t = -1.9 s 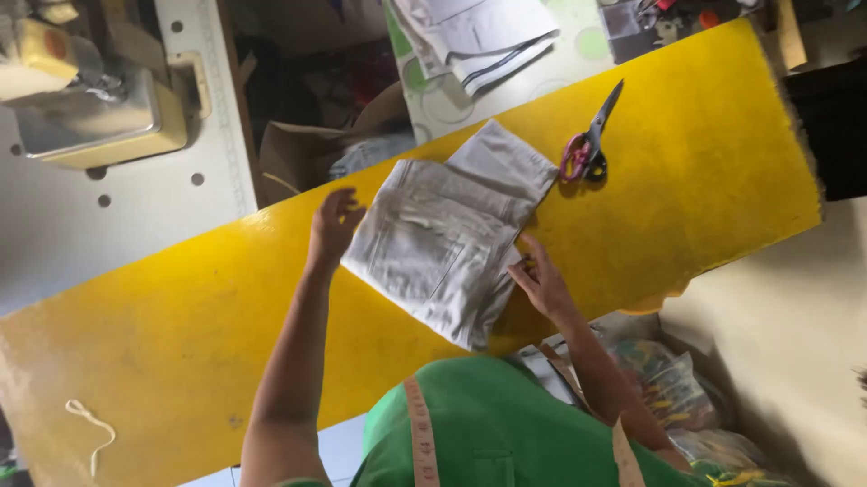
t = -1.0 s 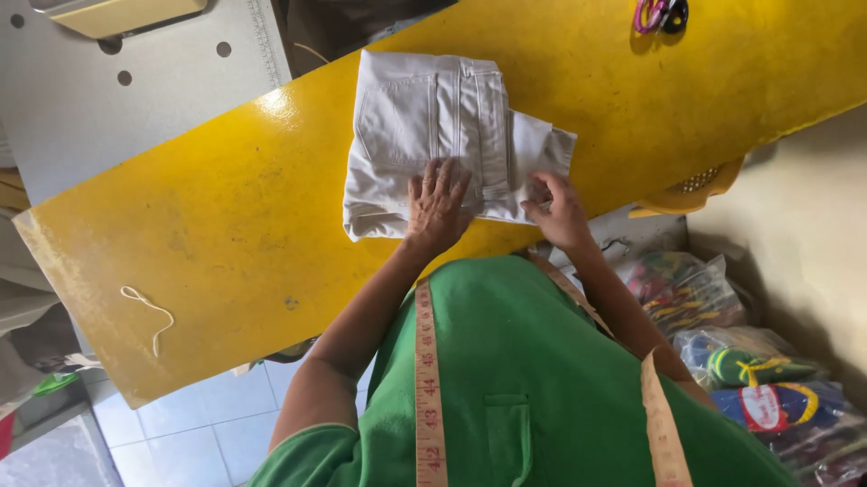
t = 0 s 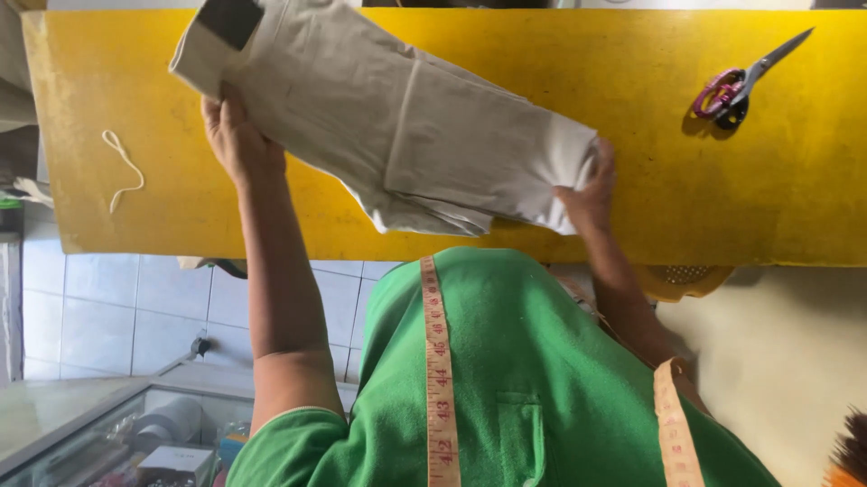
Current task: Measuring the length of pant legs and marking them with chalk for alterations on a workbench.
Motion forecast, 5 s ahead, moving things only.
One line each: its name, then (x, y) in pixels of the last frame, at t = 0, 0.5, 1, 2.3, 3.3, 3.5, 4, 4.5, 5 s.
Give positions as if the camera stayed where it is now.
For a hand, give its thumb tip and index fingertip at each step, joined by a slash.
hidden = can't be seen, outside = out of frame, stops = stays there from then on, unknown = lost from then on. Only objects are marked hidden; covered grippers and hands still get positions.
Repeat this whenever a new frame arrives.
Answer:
white pants: (400, 129) (418, 162) (429, 167) (440, 165) (440, 165) (440, 165) (440, 165) (470, 165) (475, 157)
left hand: (230, 83)/(228, 74) (187, 174)/(187, 169) (169, 174)/(108, 168) (379, 187)/(361, 163) (383, 185)/(363, 154) (387, 187)/(363, 158) (386, 176)/(370, 151) (490, 193)/(487, 162) (492, 193)/(488, 160)
right hand: (556, 186)/(605, 139) (655, 191)/(708, 146) (674, 196)/(735, 164) (639, 152)/(695, 135) (654, 194)/(709, 178) (675, 204)/(711, 189) (736, 229)/(746, 222) (682, 234)/(698, 237) (685, 237)/(696, 236)

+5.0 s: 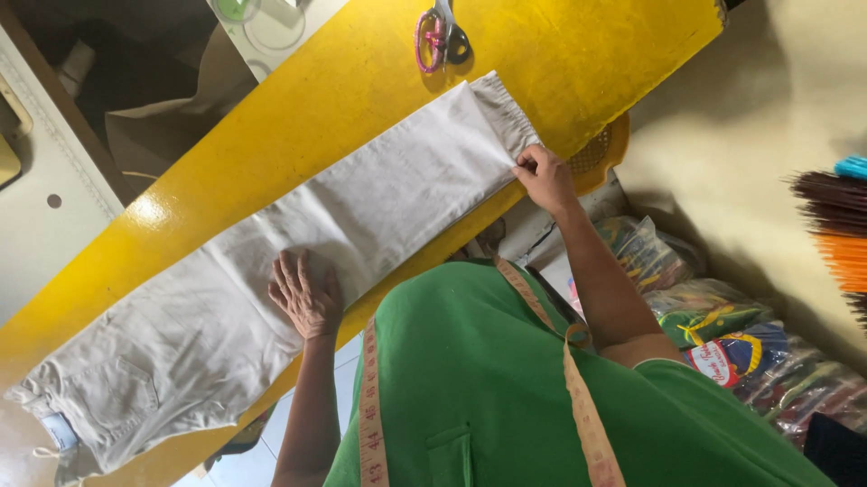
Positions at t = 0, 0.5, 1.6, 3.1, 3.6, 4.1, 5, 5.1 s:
white pants: (284, 264) (261, 274) (276, 246) (276, 246) (280, 258) (280, 283) (268, 292) (273, 285)
scissors with pink and black handles: (443, 22) (443, 22) (449, 2) (330, 93) stops
red tailor's chalk: hidden hidden outside (451, 40) (455, 124) (477, 151) (466, 143) (482, 150)
left hand: (331, 269)/(304, 252) (328, 272)/(301, 252) (474, 49)/(471, 25) (450, 48)/(435, 35) (451, 122)/(450, 126) (483, 147)/(483, 141) (467, 145)/(461, 142) (483, 147)/(477, 142)
right hand: (514, 172)/(521, 164) (510, 172)/(517, 167) outside (451, 56)/(451, 36) (477, 94)/(482, 77) (477, 103)/(486, 86) (471, 116)/(472, 102) (463, 116)/(461, 104)

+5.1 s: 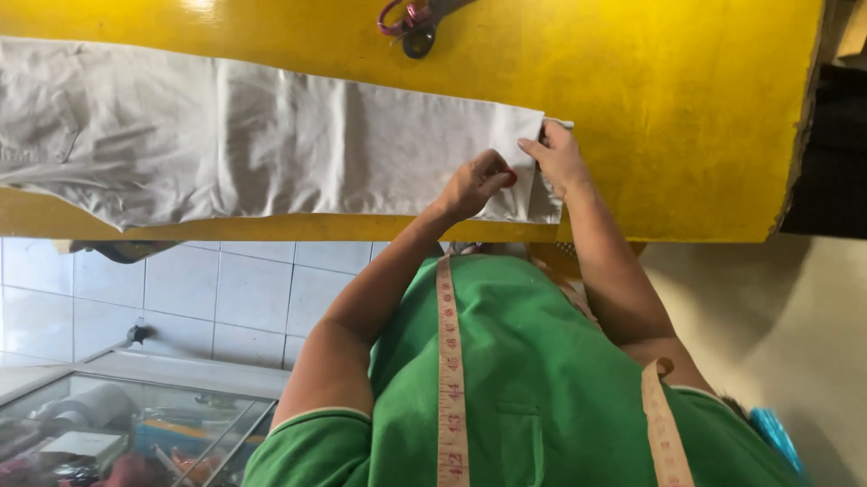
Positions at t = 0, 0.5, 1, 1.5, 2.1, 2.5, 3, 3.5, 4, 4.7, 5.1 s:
white pants: (244, 142) (260, 132) (267, 130) (275, 132) (274, 135) (281, 137) (289, 136) (289, 134) (290, 136) (288, 136) (281, 136)
red tailor's chalk: (507, 177) (505, 206) (512, 202) (529, 146) (525, 137) (524, 129) (534, 106) (545, 79) (547, 104) hidden hidden
left hand: (510, 176)/(509, 169) (508, 205)/(510, 203) (511, 201)/(513, 200) (524, 141)/(519, 142) (513, 134)/(511, 133) (511, 124)/(507, 125) (544, 107)/(537, 117) (533, 84)/(537, 81) (540, 104)/(543, 98) (509, 85)/(529, 75) (525, 116)/(512, 120)
right hand: (515, 139)/(522, 128) (535, 112)/(519, 124) (535, 116)/(529, 126) (530, 192)/(527, 177) (529, 129)/(546, 121) (531, 120)/(544, 120) (529, 118)/(562, 113) (524, 121)/(560, 113) (524, 124)/(558, 112) (517, 125)/(555, 113) (516, 130)/(554, 110)

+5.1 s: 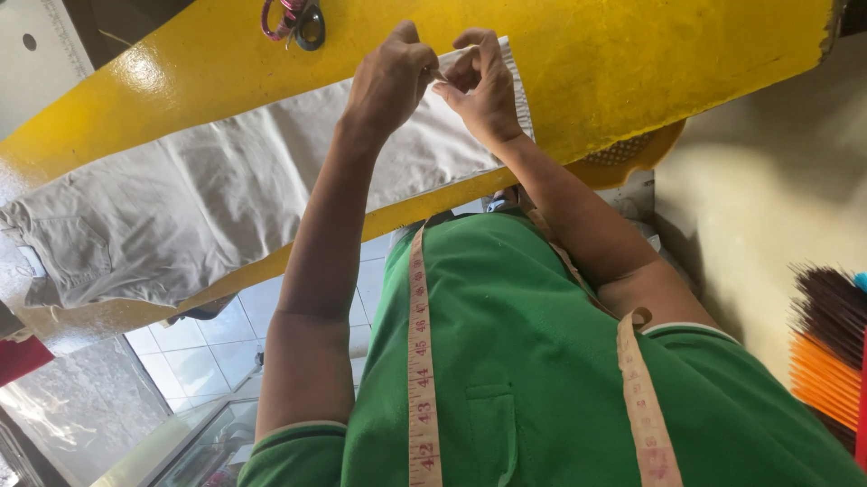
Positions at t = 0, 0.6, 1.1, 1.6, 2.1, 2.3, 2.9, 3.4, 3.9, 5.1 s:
white pants: (217, 200) (227, 199) (241, 193) (261, 181) (265, 176) (257, 178) (261, 179) (246, 180) (218, 198) (218, 198)
red tailor's chalk: hidden hidden (441, 94) (493, 141) (491, 148) (495, 155) (498, 135) (414, 134) (428, 150) (425, 105)
left hand: (436, 64)/(425, 76) (447, 53)/(442, 54) (444, 97)/(443, 63) (492, 148)/(496, 143) (495, 152)/(493, 153) (500, 161)/(497, 161) (497, 131)/(487, 141) (417, 135)/(420, 126) (433, 155)/(436, 146) (480, 86)/(482, 100)
right hand: (433, 86)/(454, 48) (484, 161)/(497, 154) (484, 159)/(491, 153) (471, 160)/(503, 146) (474, 164)/(509, 152) (473, 163)/(512, 149) (476, 167)/(511, 151) (505, 154)/(503, 133) (424, 141)/(444, 78) (481, 154)/(481, 130)

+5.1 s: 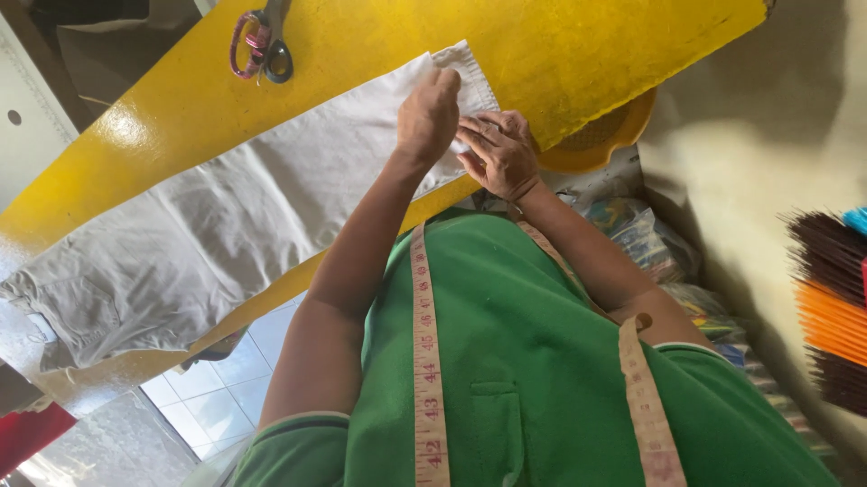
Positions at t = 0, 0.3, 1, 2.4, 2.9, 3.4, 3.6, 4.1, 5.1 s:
white pants: (228, 219) (228, 219) (228, 219) (228, 219) (228, 219) (228, 219) (228, 219) (200, 237) (171, 250)
red tailor's chalk: (395, 111) (392, 99) hidden hidden (424, 65) hidden hidden hidden hidden
left hand: (447, 85)/(451, 98) (399, 97)/(394, 85) (421, 158)/(432, 151) (398, 172)/(395, 156) (425, 65)/(428, 64) (428, 56)/(436, 66) (373, 38)/(371, 27) (338, 157)/(325, 148) (332, 158)/(327, 152)
right hand: (457, 150)/(454, 127) (458, 147)/(457, 128) (472, 136)/(466, 124) (448, 114)/(440, 82) (434, 109)/(433, 85) (433, 107)/(439, 87) (435, 109)/(434, 84) (424, 113)/(415, 99) (467, 61)/(474, 61)

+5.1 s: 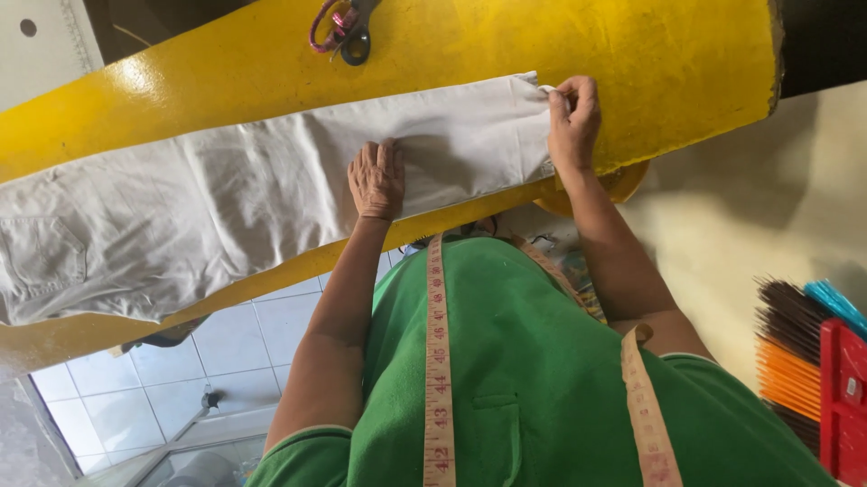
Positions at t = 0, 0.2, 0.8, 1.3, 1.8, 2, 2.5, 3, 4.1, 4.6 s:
left hand: (398, 151)/(394, 144) (400, 153)/(392, 145) (400, 158)/(393, 147) (397, 152)/(393, 145) (397, 151)/(394, 143) (398, 151)/(394, 145) (400, 154)/(393, 145) (400, 154)/(393, 146) (405, 153)/(395, 145) (415, 159)/(414, 151)
right hand: (556, 92)/(562, 93) (531, 98)/(520, 108) (555, 94)/(542, 102) (531, 108)/(521, 81) (539, 85)/(528, 103) (561, 95)/(548, 99) (539, 170)/(544, 153) (533, 148)/(541, 139) (553, 163)/(548, 145) (498, 131)/(512, 85)

